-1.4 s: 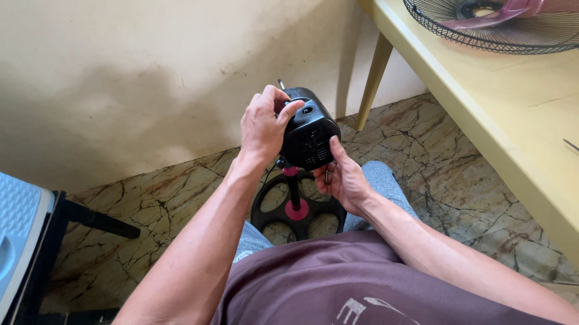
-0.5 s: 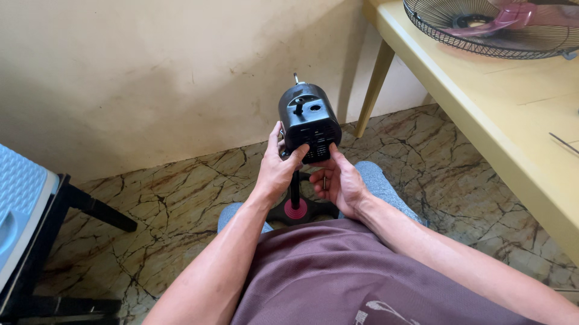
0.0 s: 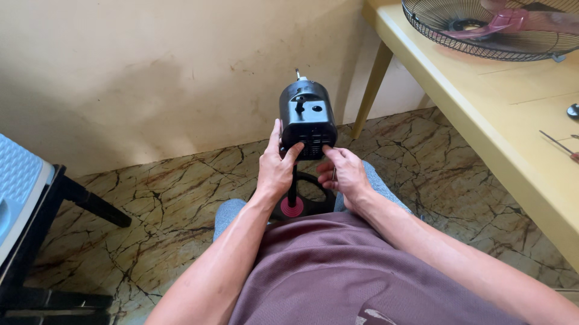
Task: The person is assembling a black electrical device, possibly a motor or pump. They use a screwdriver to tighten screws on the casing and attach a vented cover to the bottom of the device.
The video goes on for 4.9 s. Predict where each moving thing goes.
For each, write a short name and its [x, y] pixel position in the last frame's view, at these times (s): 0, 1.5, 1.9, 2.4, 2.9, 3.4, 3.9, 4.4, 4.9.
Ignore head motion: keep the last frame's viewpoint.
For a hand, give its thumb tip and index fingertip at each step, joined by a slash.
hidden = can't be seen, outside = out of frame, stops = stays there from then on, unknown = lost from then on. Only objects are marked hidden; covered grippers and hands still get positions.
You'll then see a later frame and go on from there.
pedestal fan with black motor housing: [308, 122] [304, 120] [299, 123] [298, 125] [299, 120] [300, 121] [302, 122] [312, 120] [321, 119]
left hand: [301, 144]/[277, 119] [306, 142]/[272, 117] [301, 147]/[269, 122] [300, 149]/[269, 124] [309, 147]/[270, 122] [305, 146]/[261, 113] [303, 156]/[269, 103] [331, 154]/[279, 120] [293, 151]/[282, 134]
right hand: [328, 149]/[325, 153] [328, 113]/[329, 109] [303, 113]/[308, 103] [289, 111]/[295, 108] [285, 104]/[290, 99] [290, 106]/[297, 105] [295, 106]/[296, 106] [317, 111]/[316, 111] [331, 106]/[328, 107]

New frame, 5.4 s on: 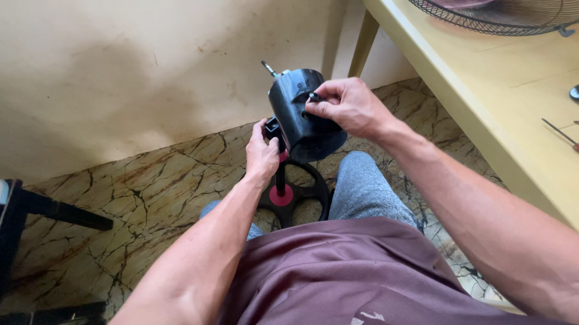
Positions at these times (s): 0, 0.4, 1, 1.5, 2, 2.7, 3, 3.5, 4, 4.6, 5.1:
pedestal fan with black motor housing: [306, 116] [295, 121] [276, 111] [288, 111] [310, 101] [308, 88] [308, 90] [314, 113] [306, 121] [297, 133] [298, 133]
left hand: [276, 139]/[267, 120] [274, 135]/[274, 122] [253, 121]/[235, 101] [274, 119]/[257, 101] [327, 144]/[309, 120] [277, 124]/[270, 113] [276, 129]/[273, 116] [283, 143]/[280, 131] [287, 140]/[279, 133] [290, 153]/[276, 138] [291, 157]/[264, 119]
right hand: [309, 109]/[312, 111] [290, 118]/[296, 117] [255, 105]/[253, 97] [274, 106]/[274, 96] [327, 94]/[330, 88] [332, 74]/[332, 74] [334, 78]/[333, 79] [336, 107]/[347, 110] [319, 123]/[335, 127] [295, 146]/[308, 138] [296, 144]/[307, 136]

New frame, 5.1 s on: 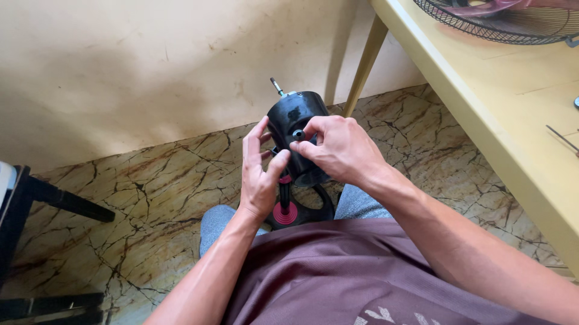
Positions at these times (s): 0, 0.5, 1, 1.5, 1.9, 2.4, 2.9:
pedestal fan with black motor housing: [299, 135] [303, 136] [289, 137] [279, 136] [290, 138] [325, 130] [335, 115]
left hand: [290, 159]/[264, 120] [309, 175]/[277, 111] [263, 164]/[259, 120] [242, 152]/[254, 136] [253, 157]/[277, 151] [308, 156]/[310, 146] [346, 158]/[317, 136]
right hand: [296, 146]/[307, 139] [301, 140]/[304, 136] [331, 134]/[330, 132] [302, 158]/[297, 145] [282, 158]/[280, 162] [314, 150]/[304, 152] [325, 99]/[310, 98]

